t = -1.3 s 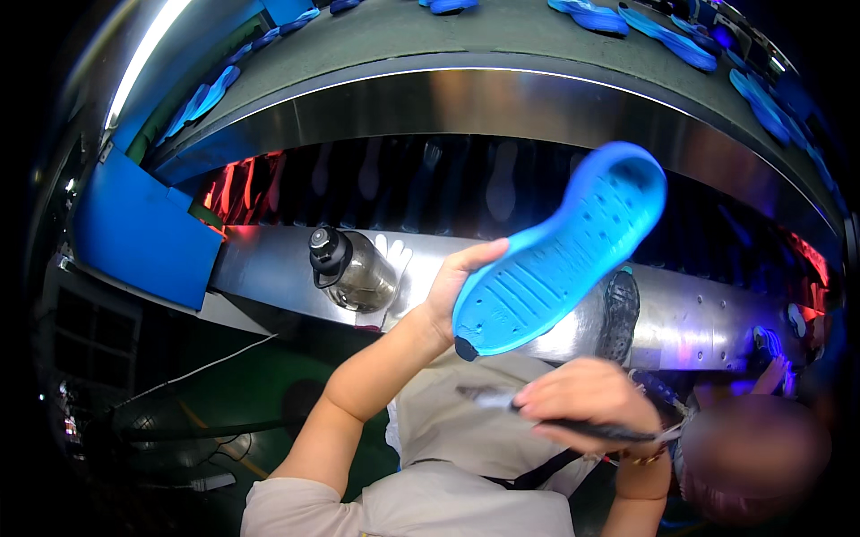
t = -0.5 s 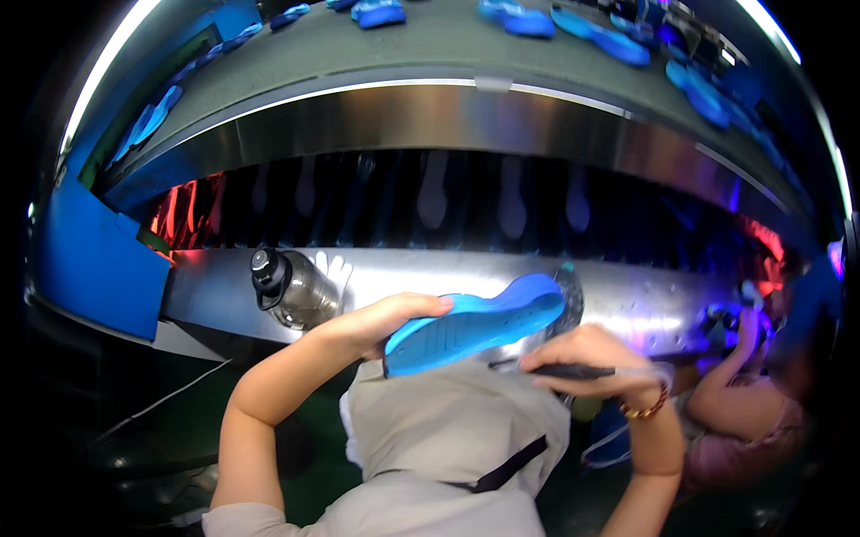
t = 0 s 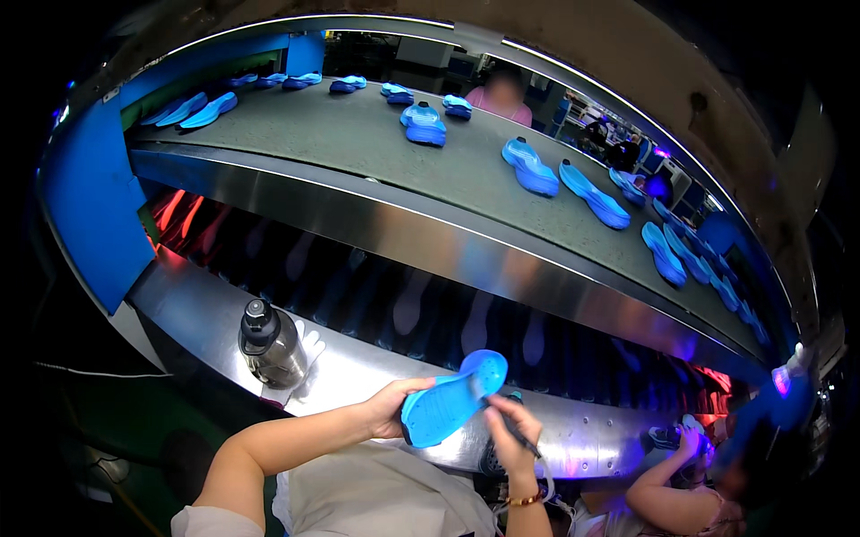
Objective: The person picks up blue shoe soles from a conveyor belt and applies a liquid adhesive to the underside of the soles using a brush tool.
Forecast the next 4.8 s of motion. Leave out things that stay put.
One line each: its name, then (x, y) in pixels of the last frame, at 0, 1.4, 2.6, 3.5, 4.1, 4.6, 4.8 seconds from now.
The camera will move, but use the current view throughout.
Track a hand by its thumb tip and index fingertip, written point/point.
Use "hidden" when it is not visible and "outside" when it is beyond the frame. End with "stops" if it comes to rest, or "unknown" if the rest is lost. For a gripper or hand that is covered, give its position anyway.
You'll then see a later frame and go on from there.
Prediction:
blue shoe sole: (453, 399) (253, 109) stops
blue shoe sole: (423, 124) (420, 117) (422, 210) (442, 434) (433, 429) (436, 421) (445, 421)
black glue brush with tube: (508, 423) hidden (525, 413) (502, 409) (502, 428) (477, 459) (488, 443)
left hand: (435, 379)/(455, 390) (430, 121)/(403, 97) (364, 270)/(385, 254) (408, 396)/(466, 422) (397, 389)/(457, 415) (398, 379)/(450, 396) (403, 379)/(458, 399)
right hand: (494, 409)/(494, 399) (534, 315)/(555, 301) (514, 404)/(513, 399) (492, 404)/(491, 396) (482, 429)/(481, 415) (460, 463)/(455, 450) (473, 446)/(468, 432)

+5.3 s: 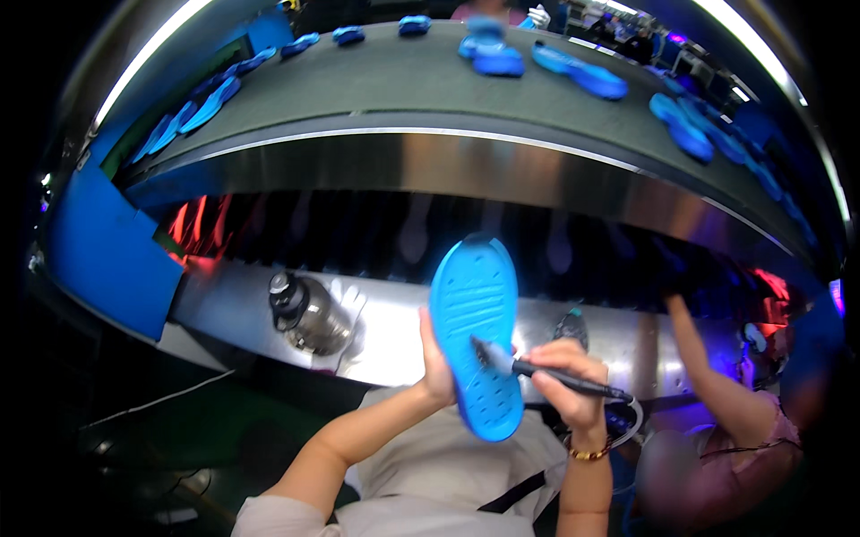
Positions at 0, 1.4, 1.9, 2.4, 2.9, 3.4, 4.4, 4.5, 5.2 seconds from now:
blue shoe sole: (478, 337) (525, 374) (488, 389) (452, 362) (451, 355) (436, 328) (486, 284) (491, 286) (494, 406)
black glue brush with tube: (551, 375) (517, 437) (544, 419) (547, 440) (506, 467) (506, 442) (512, 425) (530, 411) (521, 456)
left hand: (416, 307)/(503, 314) (481, 358)/(506, 367) (461, 361)/(478, 379) (406, 294)/(458, 326) (405, 310)/(471, 317) (379, 287)/(454, 288) (417, 297)/(475, 295) (421, 293)/(480, 295) (482, 381)/(492, 395)
right hand: (533, 387)/(531, 368) (499, 447)/(491, 432) (533, 429)/(524, 413) (535, 454)/(532, 434) (488, 466)/(487, 455) (491, 450)/(486, 434) (507, 429)/(505, 412) (514, 418)/(516, 401) (515, 458)/(499, 449)

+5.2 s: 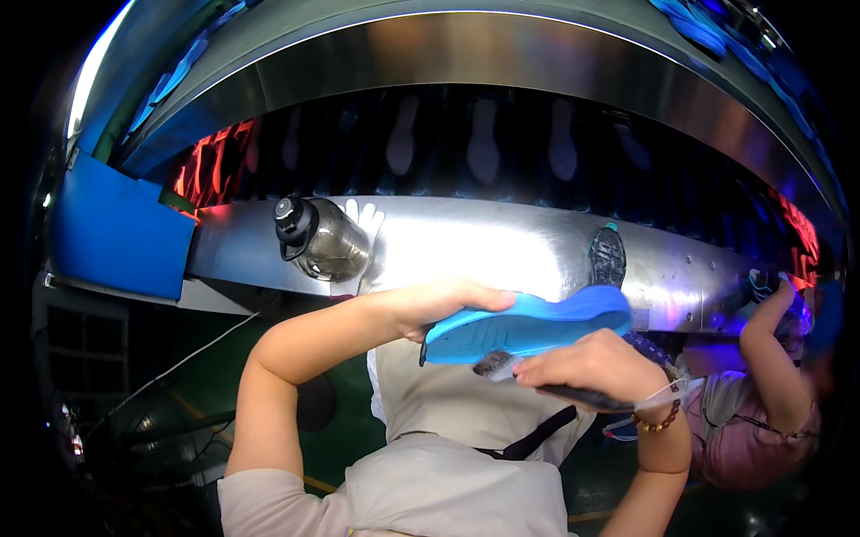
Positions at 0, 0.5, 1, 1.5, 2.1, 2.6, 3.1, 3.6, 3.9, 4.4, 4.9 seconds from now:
blue shoe sole: (527, 325) (528, 280) (493, 221) (195, 47) stops
blue shoe sole: outside outside outside outside outside outside (418, 225) (512, 284) (481, 256) (515, 290) (488, 246)
black glue brush with tube: (558, 385) (570, 331) (607, 338) (630, 312) (619, 314) (634, 329) (625, 316) (578, 248) (527, 330) (567, 329) (570, 346)
left hand: (514, 295)/(524, 311) (494, 254)/(526, 272) (437, 213)/(487, 209) (263, 9)/outside outside outside (366, 244)/(440, 239) (468, 247)/(542, 264) (434, 223)/(503, 233) (455, 237)/(532, 247) (413, 217)/(524, 227)
right hand: (550, 387)/(533, 377) (561, 347)/(552, 319) (600, 333)/(590, 311) (634, 304)/(627, 293) (614, 302)/(605, 290) (632, 317)/(623, 307) (610, 319)/(614, 295) (564, 247)/(561, 232) (511, 326)/(508, 309) (552, 333)/(546, 308) (548, 354)/(540, 334)

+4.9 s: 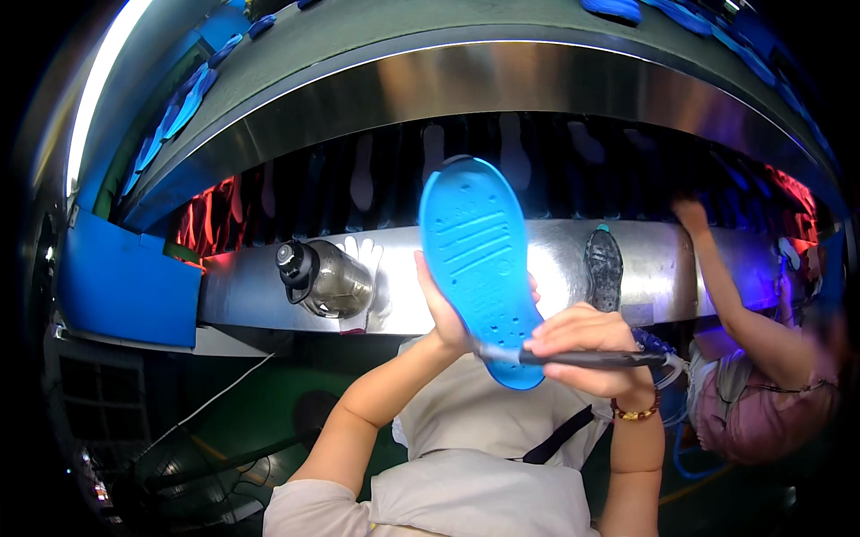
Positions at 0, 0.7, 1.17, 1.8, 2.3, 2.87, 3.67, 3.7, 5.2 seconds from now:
blue shoe sole: (482, 271) (469, 242) (568, 279) (523, 333) (479, 302) (490, 303) (505, 240) (510, 246) (526, 330)
black glue brush with tube: (570, 357) (573, 341) (574, 352) (589, 362) (590, 371) (563, 340) (550, 349) (544, 361) (582, 364)
left hand: (409, 252)/(515, 249) (394, 228)/(498, 214) (495, 285)/(541, 283) (486, 294)/(519, 315) (430, 262)/(475, 264) (420, 252)/(509, 251) (418, 265)/(493, 245) (431, 272)/(496, 253) (486, 300)/(510, 314)
right hand: (550, 367)/(539, 349) (568, 354)/(558, 335) (553, 377)/(542, 355) (573, 383)/(560, 364) (574, 373)/(565, 348) (533, 367)/(524, 349) (543, 363)/(538, 341) (534, 369)/(530, 347) (568, 374)/(555, 361)

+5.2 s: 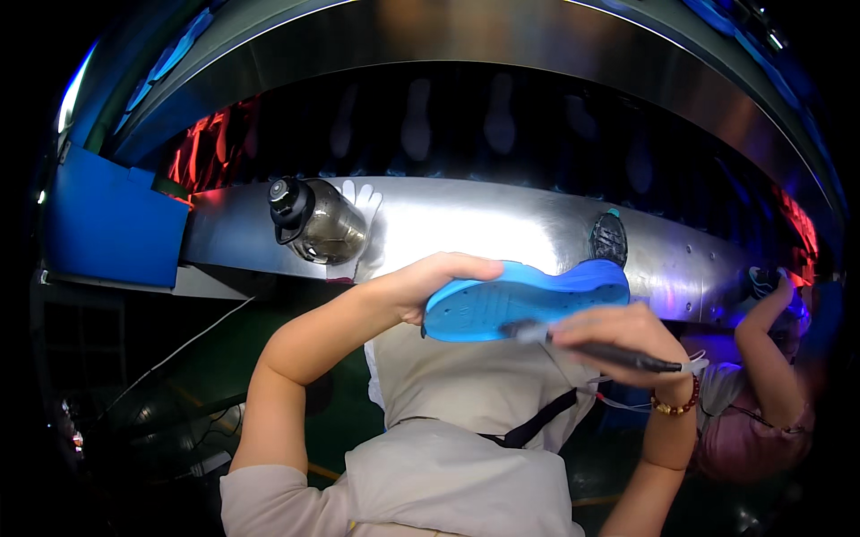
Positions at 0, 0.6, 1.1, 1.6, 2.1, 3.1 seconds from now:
blue shoe sole: (527, 302) (531, 251) (512, 244) (494, 246) (365, 56) (257, 3)
black glue brush with tube: (591, 348) (578, 270) (610, 236) (535, 292) (643, 294) (604, 270)
left hand: (502, 264)/(519, 282) (512, 254)/(529, 244) (493, 244)/(510, 234) (469, 232)/(498, 235) (237, 86)/(310, 35) unknown
right hand: (575, 356)/(564, 340) (539, 260)/(533, 274) (594, 214)/(581, 224) (511, 296)/(522, 260) (658, 294)/(650, 287) (620, 301)/(601, 278)

